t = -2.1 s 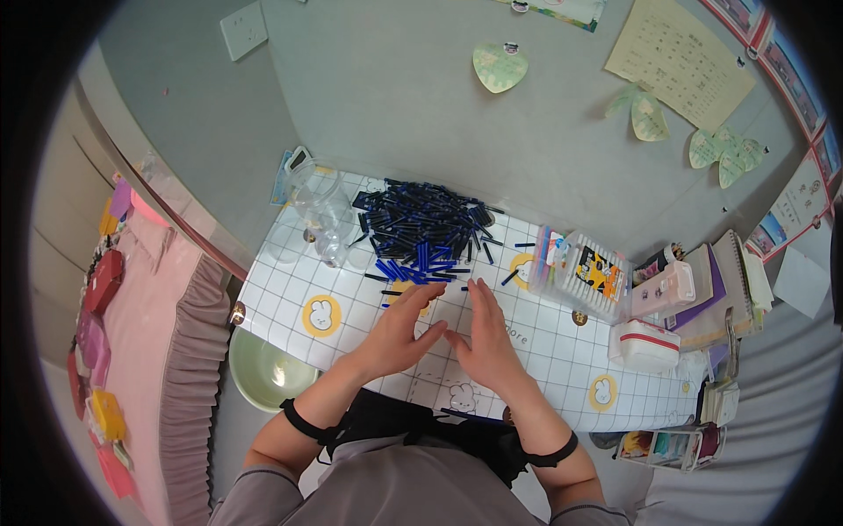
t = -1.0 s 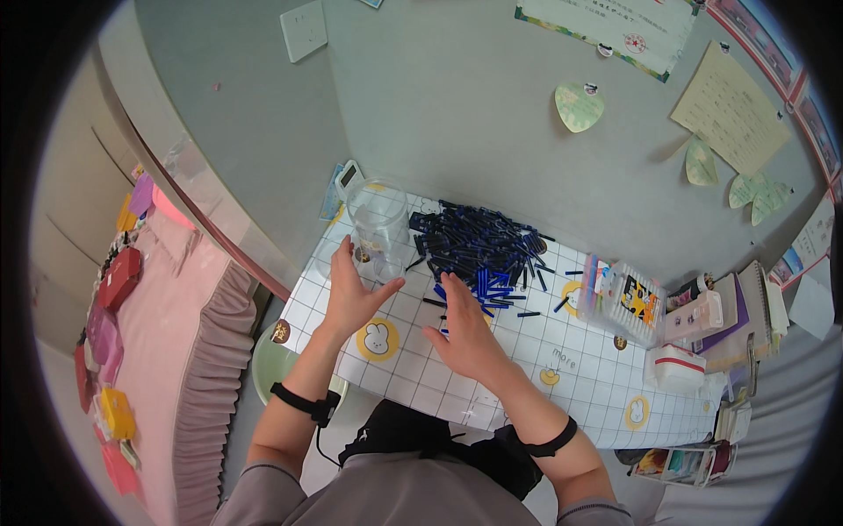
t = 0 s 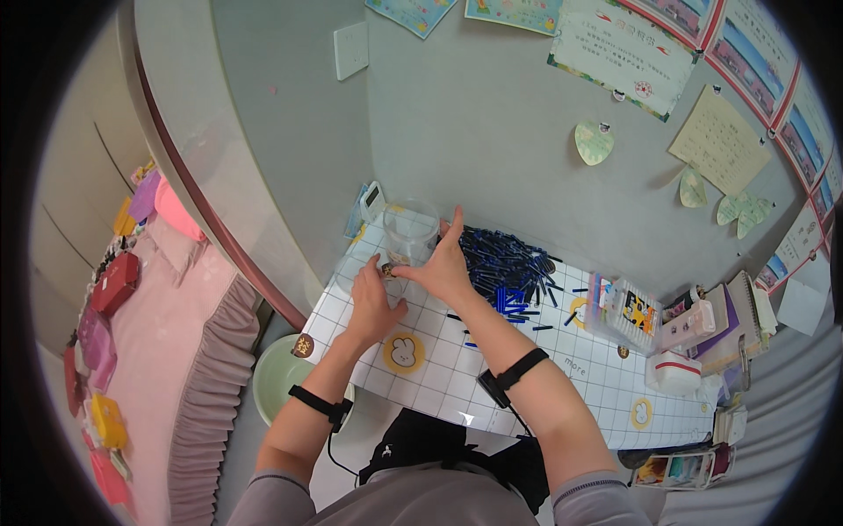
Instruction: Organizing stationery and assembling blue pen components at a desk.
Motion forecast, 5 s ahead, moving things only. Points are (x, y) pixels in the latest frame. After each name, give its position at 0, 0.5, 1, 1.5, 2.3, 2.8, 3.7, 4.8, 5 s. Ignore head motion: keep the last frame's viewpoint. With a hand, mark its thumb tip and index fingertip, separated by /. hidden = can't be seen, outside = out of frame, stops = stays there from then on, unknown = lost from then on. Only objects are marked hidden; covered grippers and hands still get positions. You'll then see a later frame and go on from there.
large clear plastic jar: (411, 233) (413, 238) (594, 330) (606, 355) (613, 351) stops
small clear plastic jar: (393, 284) (403, 304) (410, 331) (404, 313) stops
large clear round lid: (350, 272) (350, 272) (350, 272) (350, 272) (353, 282) (365, 254) (550, 377) (568, 367) (568, 367)
left hand: (401, 300)/(377, 251) (408, 319)/(393, 276) (415, 341)/(409, 303) (404, 326)/(393, 286) (356, 297)/(358, 292) (365, 283)/(367, 279) (440, 351)/(430, 324) (467, 348)/(469, 317) (473, 336)/(476, 314)
right hand: (398, 266)/(457, 204) (396, 255)/(437, 211) (568, 347)/(620, 308) (585, 368)/(641, 352) (432, 316)/(422, 302) (439, 296)/(425, 276) (532, 405)/(558, 382) (513, 341)/(522, 313) (501, 325)/(506, 304)

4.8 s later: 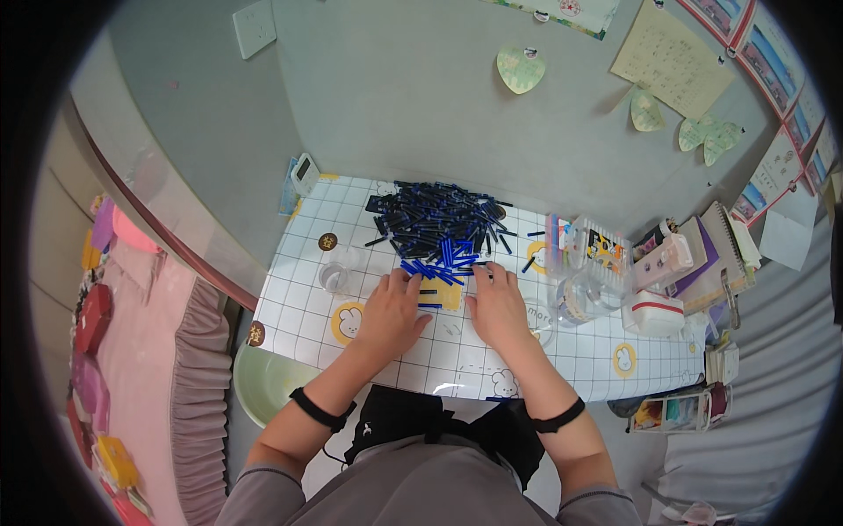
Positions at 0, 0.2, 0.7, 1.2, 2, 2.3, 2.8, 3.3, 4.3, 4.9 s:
bunch of blue ink cartridges: (435, 275) (441, 272) (443, 275) (445, 271) (452, 273) (455, 281) (469, 282) (456, 289) (452, 313) (449, 301)
left hand: (422, 311)/(418, 277) (427, 297)/(426, 273) (429, 291)/(435, 282) (424, 283)/(424, 281) (449, 292)/(442, 288) (457, 292)/(446, 290) (452, 290)/(450, 285) (448, 299)/(445, 287) (447, 316)/(443, 307) (450, 306)/(444, 292)
right hand: (471, 297)/(476, 266) (456, 281)/(458, 258) (460, 282)/(455, 272) (456, 279)/(455, 272) (462, 278)/(466, 274) (460, 283)/(462, 280) (479, 285)/(480, 283) (464, 297)/(467, 293) (455, 319)/(459, 316) (453, 312)/(456, 290)

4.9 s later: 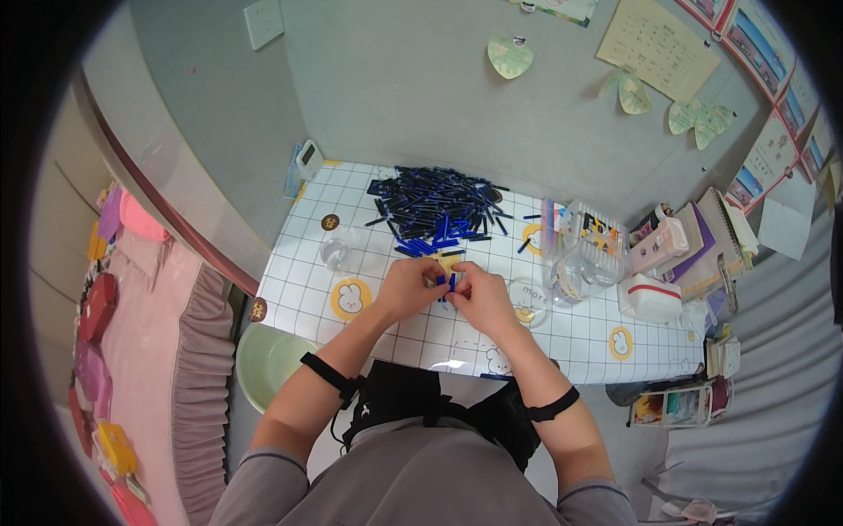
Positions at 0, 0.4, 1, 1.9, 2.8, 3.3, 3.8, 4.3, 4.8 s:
bunch of blue ink cartridges: (445, 280) (446, 279) (443, 257) (412, 262) (440, 286) (454, 296) (454, 301) (420, 283) (338, 246)
left hand: (446, 286)/(441, 273) (444, 285)/(440, 273) (445, 262)/(441, 254) (408, 270)/(404, 261) (435, 291)/(433, 279) (446, 299)/(448, 288) (447, 304)/(449, 292) (414, 288)/(417, 273) (331, 254)/(330, 240)
right hand: (449, 292)/(452, 270) (451, 288)/(451, 268) (456, 285)/(462, 274) (432, 275)/(422, 271) (446, 293)/(448, 283) (456, 301)/(458, 292) (455, 309)/(456, 294) (422, 288)/(424, 276) (342, 249)/(341, 240)

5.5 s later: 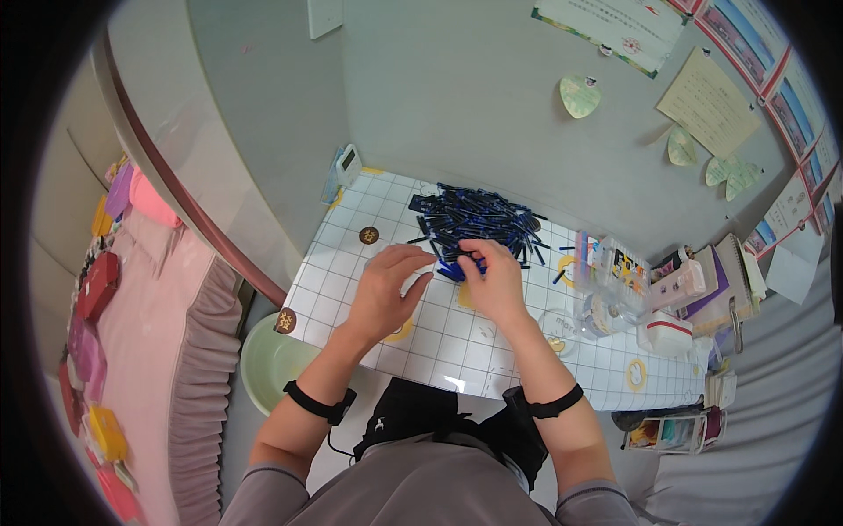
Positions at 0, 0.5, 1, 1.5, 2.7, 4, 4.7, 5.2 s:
bunch of blue ink cartridges: (450, 272) (462, 285) (474, 299) (465, 293) (473, 296) (501, 320) (504, 323) (506, 327)
left hand: (427, 274)/(433, 258) (444, 294)/(454, 266) (458, 309)/(467, 297) (440, 294)/(449, 290) (462, 296)/(463, 292) (489, 321)/(494, 312) (491, 328)/(494, 315) (498, 334)/(500, 319)
right hand: (456, 262)/(459, 246) (467, 298)/(465, 267) (482, 313)/(480, 288) (472, 300)/(475, 285) (478, 299)/(478, 294) (497, 326)/(497, 316) (499, 329)/(500, 323) (502, 332)/(502, 324)

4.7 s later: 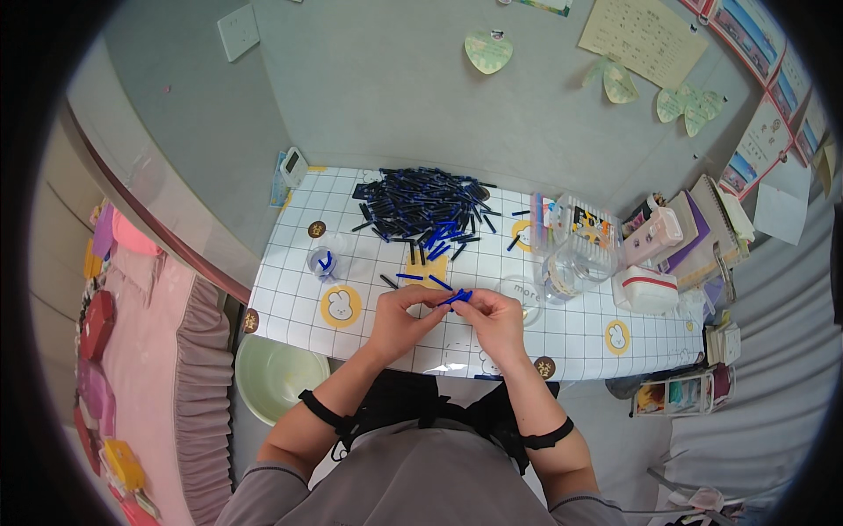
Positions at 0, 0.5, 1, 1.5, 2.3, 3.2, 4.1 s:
right hand: (456, 304)/(457, 298) (457, 307)/(457, 298) (470, 290)/(471, 282) (458, 301)/(459, 296) (454, 305)/(462, 293) (454, 312)/(458, 298) (456, 314)/(459, 300)

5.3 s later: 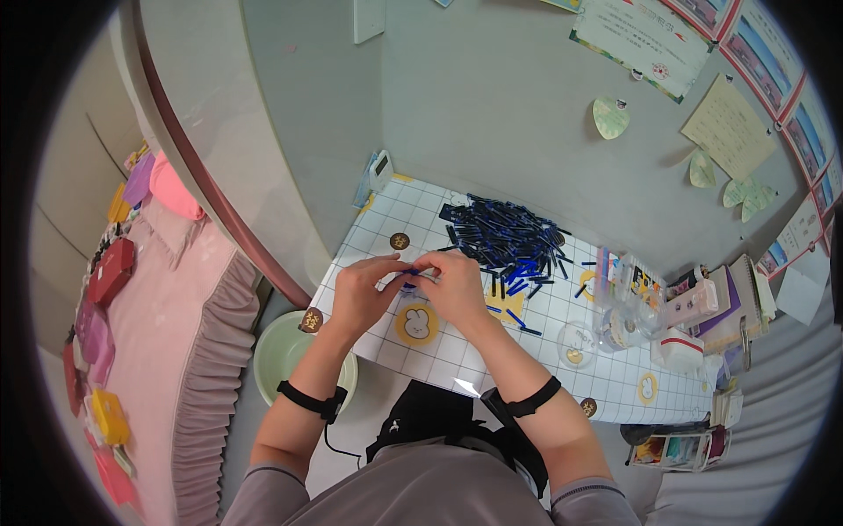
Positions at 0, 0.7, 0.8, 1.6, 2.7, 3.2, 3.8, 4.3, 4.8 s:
few blue ink cartridges: hidden hidden hidden (512, 294) (499, 294) (495, 305) (474, 295) stops
left hand: (404, 274)/(405, 259) (416, 277)/(417, 265) (428, 278)/(431, 266) (480, 299)/(478, 293) (489, 300)/(487, 296) (484, 301)/(484, 294) (476, 300)/(481, 290) (473, 293)/(474, 286) (475, 292)/(472, 286)
right hand: (413, 274)/(417, 262) (435, 283)/(437, 269) (453, 285)/(454, 271) (538, 309)/(540, 303) (516, 296)/(515, 292) (512, 308)/(510, 302) (515, 301)/(514, 296) (511, 300)/(505, 292) (504, 303)/(500, 293)

